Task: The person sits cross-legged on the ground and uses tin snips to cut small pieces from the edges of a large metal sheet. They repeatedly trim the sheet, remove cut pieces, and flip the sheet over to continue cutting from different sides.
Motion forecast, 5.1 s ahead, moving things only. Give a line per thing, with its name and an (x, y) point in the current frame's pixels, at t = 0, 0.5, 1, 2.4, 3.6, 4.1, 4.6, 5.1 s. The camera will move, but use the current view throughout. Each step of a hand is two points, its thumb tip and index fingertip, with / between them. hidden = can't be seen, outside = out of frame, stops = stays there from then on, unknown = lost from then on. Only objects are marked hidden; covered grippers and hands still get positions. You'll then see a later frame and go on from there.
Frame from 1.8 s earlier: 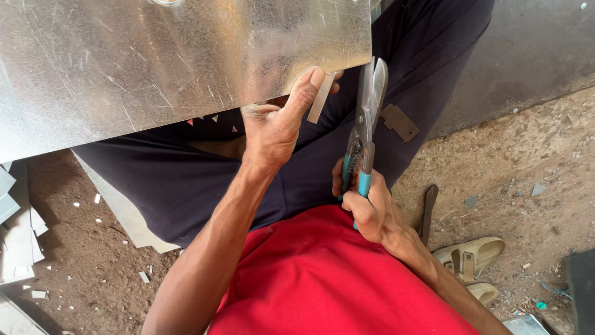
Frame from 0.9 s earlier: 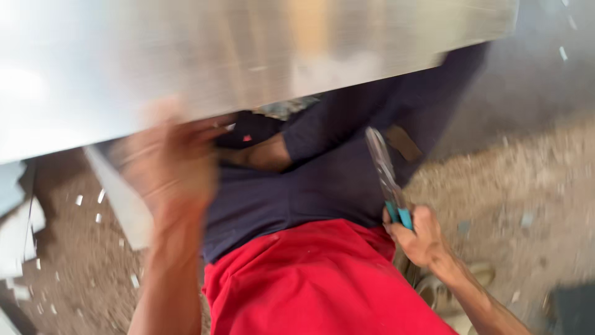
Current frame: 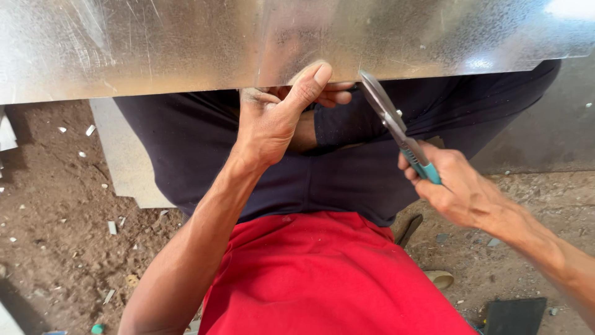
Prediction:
teal-handled tin snips: (400, 132) (416, 120) (396, 120) (358, 171) (362, 138) (393, 103) (384, 190) (369, 195)
large metal sheet with white stain: (279, 43) (273, 22) (260, 20) (209, 63) (179, 98) (163, 93) (133, 100) (160, 83)
left hand: (318, 75)/(328, 65) (350, 64)/(351, 56) (417, 70)/(417, 58) (223, 109)/(221, 101) (330, 90)/(330, 73) (310, 61)/(316, 48) (333, 68)/(337, 53) (252, 139)/(214, 123)
right hand: (422, 185)/(408, 171) (428, 185)/(421, 173) (360, 180)/(357, 176) (382, 205)/(371, 204) (353, 201)/(339, 185) (406, 144)/(409, 138) (407, 232)/(413, 208) (363, 129)/(374, 100)

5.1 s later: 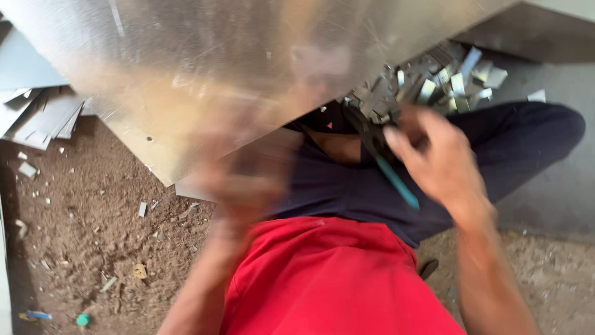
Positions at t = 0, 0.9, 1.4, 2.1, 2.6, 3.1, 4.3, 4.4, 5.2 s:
teal-handled tin snips: (381, 158) (381, 158) (381, 158) (381, 158) (381, 158) (381, 158) (381, 158) (381, 158) (376, 201)
large metal sheet with white stain: (223, 65) (307, 30) (339, 14) (355, 3) outside (335, 4) (331, 18) (328, 22) (376, 29)
small brown notched template: (466, 176) (466, 176) (490, 142) (518, 109) (540, 83) (511, 81) (540, 54) (536, 62) (438, 180)
left hand: (287, 126)/(261, 103) (300, 116)/(293, 125) (425, 111)/(415, 125) (442, 118)/(432, 128) (427, 112)/(418, 125) (427, 115)/(421, 122) (416, 121)/(413, 129) (414, 121)/(411, 131) (373, 104)/(368, 122)
right hand: (386, 136)/(398, 113) (369, 175)/(379, 152) (483, 159)/(499, 149) (538, 125)/(514, 124) (553, 102)/(561, 87) (528, 91)/(528, 85) (564, 75)/(564, 70) (564, 74)/(558, 69) (418, 247)/(424, 234)

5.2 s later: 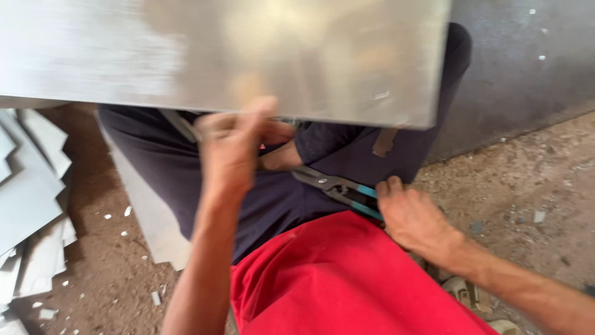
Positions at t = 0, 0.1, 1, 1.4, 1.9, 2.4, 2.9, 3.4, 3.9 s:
teal-handled tin snips: (339, 189) (347, 192) (395, 196) (407, 223) (406, 217) (459, 198) (390, 164) (388, 157) (372, 198)
large metal sheet with white stain: (228, 56) (229, 58) (265, 39) (265, 39) (265, 39) (269, 51) (292, 64) (290, 72) (210, 101)
left hand: (259, 112)/(269, 127) (285, 117)/(292, 132) (386, 165)/(405, 199) (400, 189)/(405, 233) (403, 181)/(417, 215) (370, 102)/(379, 103) (383, 105)/(381, 103) (380, 100)/(379, 98) (146, 157)/(153, 164)
right hand: (390, 211)/(391, 197) (392, 215)/(395, 204) (426, 243)/(432, 247) (465, 205)/(451, 196) (442, 213)/(422, 192) (422, 232)/(411, 221) (394, 212)/(373, 192) (386, 207)/(373, 199) (381, 232)/(375, 225)

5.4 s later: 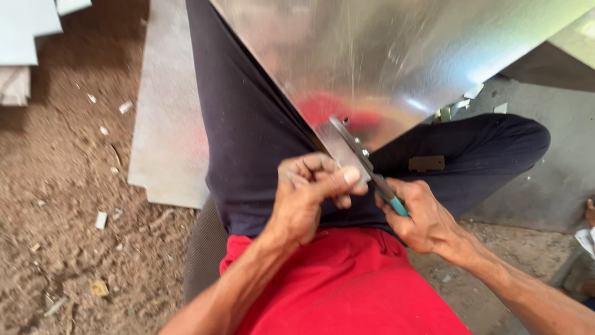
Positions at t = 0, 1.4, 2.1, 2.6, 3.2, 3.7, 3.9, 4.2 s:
teal-handled tin snips: (367, 166) (343, 135) (380, 144) (421, 192) (418, 182) (358, 174) (367, 181) (387, 143)
large metal sheet with white stain: (381, 56) (273, 67) (320, 50) (450, 82) (425, 80) (326, 44) (306, 48) (295, 46)
left hand: (348, 173)/(344, 176) (243, 133)/(248, 107) (278, 96)/(284, 103) (468, 146)/(461, 139) (447, 147)/(440, 142) (324, 115)/(316, 111) (304, 120)/(286, 104) (308, 123)/(299, 105)
right hand: (390, 211)/(385, 202) (384, 184)/(357, 163) (413, 196)/(380, 184) (389, 234)/(382, 196) (391, 217)/(384, 200) (382, 214)/(380, 212) (380, 219)/(374, 214) (413, 191)/(393, 167)

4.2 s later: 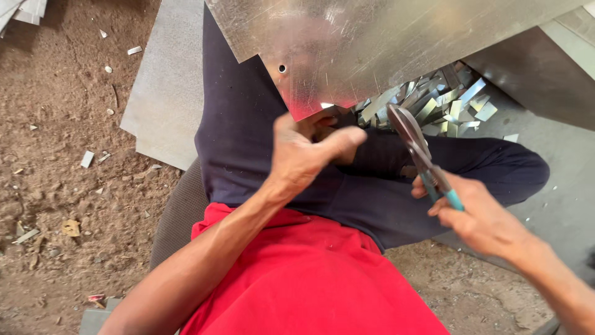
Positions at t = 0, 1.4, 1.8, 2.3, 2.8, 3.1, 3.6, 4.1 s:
teal-handled tin snips: (421, 158) (420, 127) (417, 134) (371, 155) (398, 133) (352, 155) (381, 184) (390, 233)
large metal sheet with white stain: (363, 42) (349, 56) (359, 60) (351, 64) (354, 61) (358, 63) (347, 54) outside
left hand: (353, 124)/(347, 103) (350, 98)/(352, 91) (355, 99)/(358, 94) (357, 102)/(356, 96) (337, 100)/(338, 92) (319, 110)/(317, 106) (381, 99)/(364, 79) (358, 103)/(355, 93)
right hand: (440, 213)/(422, 184) (430, 173)/(420, 165) (444, 182)/(434, 167) (364, 220)/(353, 193) (394, 185)/(387, 175) (365, 214)/(353, 195) (395, 225)/(394, 220) (408, 260)/(413, 248)

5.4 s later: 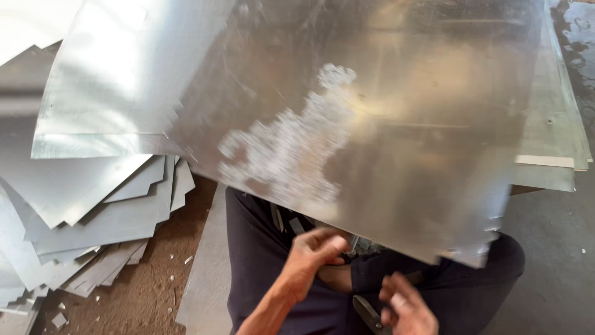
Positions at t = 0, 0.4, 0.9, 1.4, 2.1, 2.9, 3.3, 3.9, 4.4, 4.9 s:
large metal sheet with white stain: (358, 121) (436, 108) outside hidden hidden hidden hidden hidden hidden hidden
large metal sheet with ring dimple: (116, 79) (116, 79) (116, 79) (116, 79) (396, 106) (369, 154) (386, 191) (404, 202) stops
small brown notched template: (414, 277) (414, 277) (414, 277) (414, 277) (414, 277) (480, 293) (522, 303) (571, 314) (512, 291) hidden
left hand: (322, 226)/(326, 227) (321, 166)/(323, 188) (444, 73)/(433, 46) (422, 159)/(411, 111) (412, 212)/(403, 157) (399, 219)/(456, 211) (426, 247)/(484, 246) (428, 248)/(487, 246) (427, 245)/(482, 244) (421, 250)/(478, 245)
right hand: (402, 289)/(398, 276) (543, 222)/(535, 229) (555, 88)/(554, 91) (481, 173)/(498, 150) (591, 180)/outside (439, 316)/(436, 309) (521, 312)/(530, 306) (567, 300)/(558, 296) (503, 286)/(508, 284) (509, 281)/(514, 279)

